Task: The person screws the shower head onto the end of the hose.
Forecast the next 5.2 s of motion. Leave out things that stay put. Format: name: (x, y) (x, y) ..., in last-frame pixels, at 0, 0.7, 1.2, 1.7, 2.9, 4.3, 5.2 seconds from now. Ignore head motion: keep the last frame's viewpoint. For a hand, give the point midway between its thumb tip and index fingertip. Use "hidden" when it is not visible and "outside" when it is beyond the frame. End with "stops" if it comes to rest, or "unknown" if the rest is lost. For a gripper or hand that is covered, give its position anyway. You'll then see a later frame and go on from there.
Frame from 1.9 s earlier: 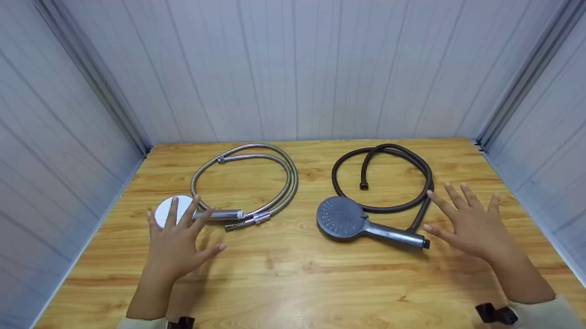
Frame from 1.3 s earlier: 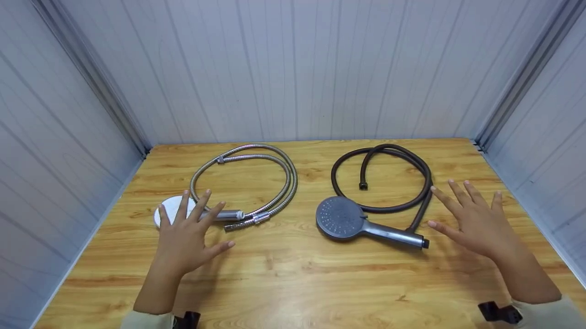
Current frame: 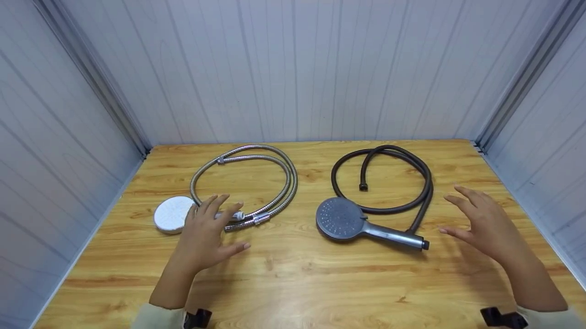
left hand: (243, 222) (253, 223) (266, 224) (277, 227) (315, 231) (355, 233) (367, 230)
right hand: (441, 213) (442, 216) (441, 218) (438, 219) (435, 223) (422, 222) (412, 224)

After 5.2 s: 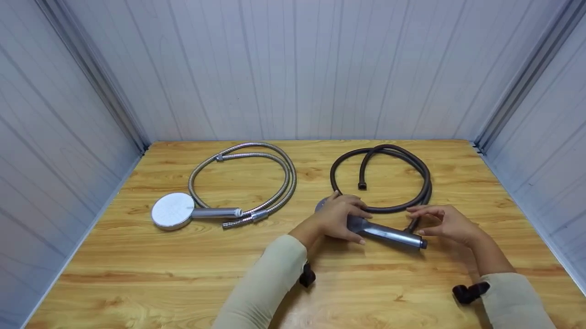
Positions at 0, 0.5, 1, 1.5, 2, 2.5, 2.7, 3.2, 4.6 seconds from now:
dark gray shower head: (363, 227) (359, 230) (346, 230) (342, 235) (340, 239) (329, 235) (326, 231) (321, 227) (317, 222)
left hand: (365, 228) (359, 231) (352, 231) (350, 235) (347, 239) (338, 235) (335, 230) (329, 226) (324, 220)
right hand: (410, 223) (410, 223) (408, 224) (404, 231) (403, 228) (404, 222) (403, 221) (398, 217) (381, 218)

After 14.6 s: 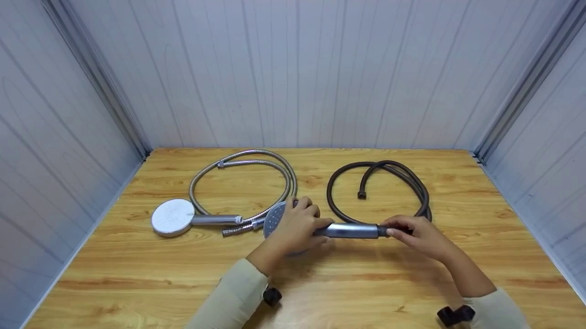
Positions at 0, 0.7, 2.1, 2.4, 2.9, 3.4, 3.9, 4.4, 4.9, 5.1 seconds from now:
dark gray shower head: (323, 231) (322, 231) (324, 231) (327, 230) (341, 233) (353, 234) (359, 234) (362, 228) stops
left hand: (328, 228) (329, 228) (330, 230) (333, 228) (347, 231) (358, 234) (364, 234) (367, 228) stops
right hand: (381, 227) (383, 230) (384, 233) (388, 230) (401, 231) (410, 233) (415, 233) (416, 225) stops

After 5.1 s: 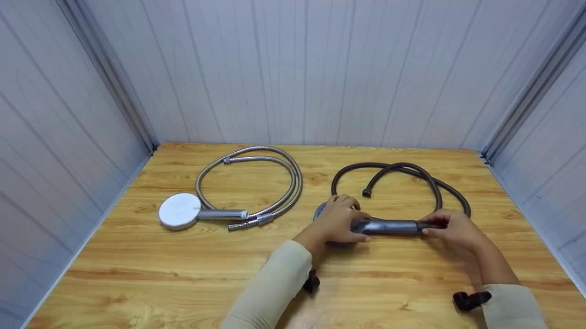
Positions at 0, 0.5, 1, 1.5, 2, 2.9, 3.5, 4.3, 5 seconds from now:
left hand: (368, 227) (357, 221) (352, 221) (344, 220) (329, 219) (300, 222) (282, 226) (251, 219) (225, 216)
right hand: (418, 224) (411, 221) (402, 221) (391, 223) (381, 220) (359, 224) (337, 222) (315, 226) (295, 225)

